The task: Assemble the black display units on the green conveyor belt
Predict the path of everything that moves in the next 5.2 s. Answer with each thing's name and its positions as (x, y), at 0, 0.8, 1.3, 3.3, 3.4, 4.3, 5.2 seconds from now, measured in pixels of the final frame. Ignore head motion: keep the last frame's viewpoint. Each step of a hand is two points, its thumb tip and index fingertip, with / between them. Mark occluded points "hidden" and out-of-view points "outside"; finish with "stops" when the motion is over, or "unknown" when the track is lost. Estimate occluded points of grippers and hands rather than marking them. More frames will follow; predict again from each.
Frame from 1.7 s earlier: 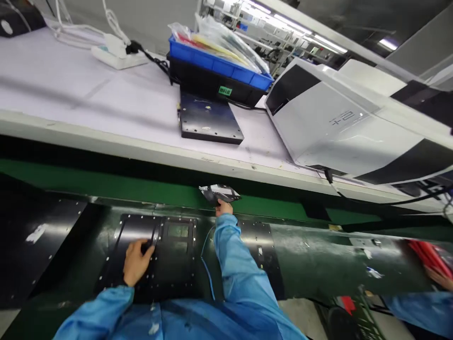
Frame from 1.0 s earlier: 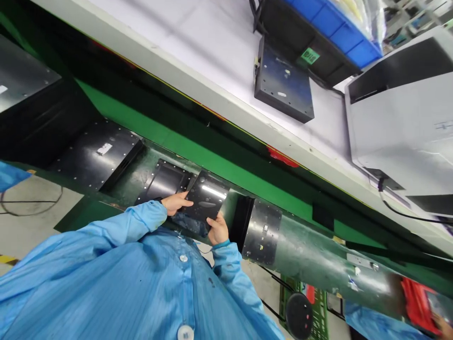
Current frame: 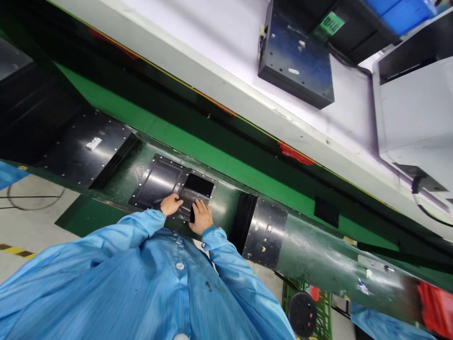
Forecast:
black folding display case: (174, 192) (174, 192) (174, 192) (182, 198) (193, 200) (205, 203) (276, 223)
right hand: (190, 224)/(192, 203) (212, 182)/(214, 189) (210, 183)/(214, 189) (194, 202)/(200, 197) (195, 199)/(196, 195) (219, 209)/(227, 202) (269, 223)/(284, 221)

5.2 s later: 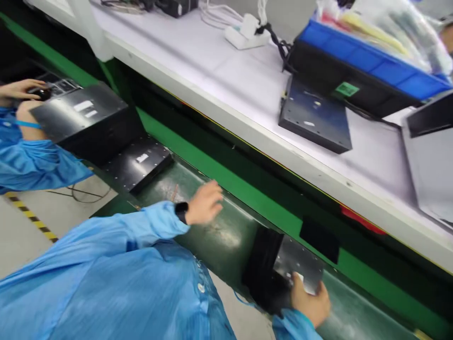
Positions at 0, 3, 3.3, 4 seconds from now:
black folding display case: (299, 267) (295, 284) stops
glossy black film sheet: hidden hidden (300, 208) (215, 225)

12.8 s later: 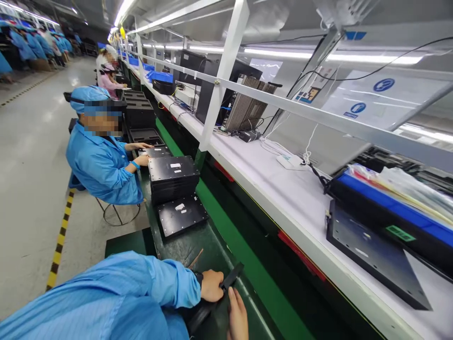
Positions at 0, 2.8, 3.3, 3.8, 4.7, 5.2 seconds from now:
black folding display case: (215, 298) hidden (210, 282) stops
glossy black film sheet: hidden outside (237, 338) (225, 321) (223, 307) (220, 307)
right hand: (226, 290)/(226, 288) outside outside outside outside/(217, 318) (240, 325)/(245, 326)

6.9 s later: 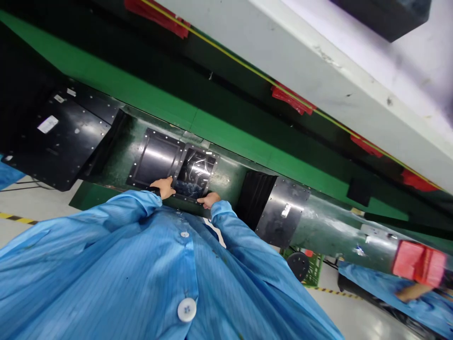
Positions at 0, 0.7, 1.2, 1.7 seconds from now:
black folding display case: (173, 168) (174, 168) (194, 178) (195, 181)
left hand: (175, 191)/(171, 184) (150, 170)/(142, 165) (176, 180)/(175, 178) (183, 181)/(180, 182)
right hand: (197, 201)/(203, 205) (198, 190)/(206, 182) (204, 181)/(203, 177) (205, 182)/(214, 176)

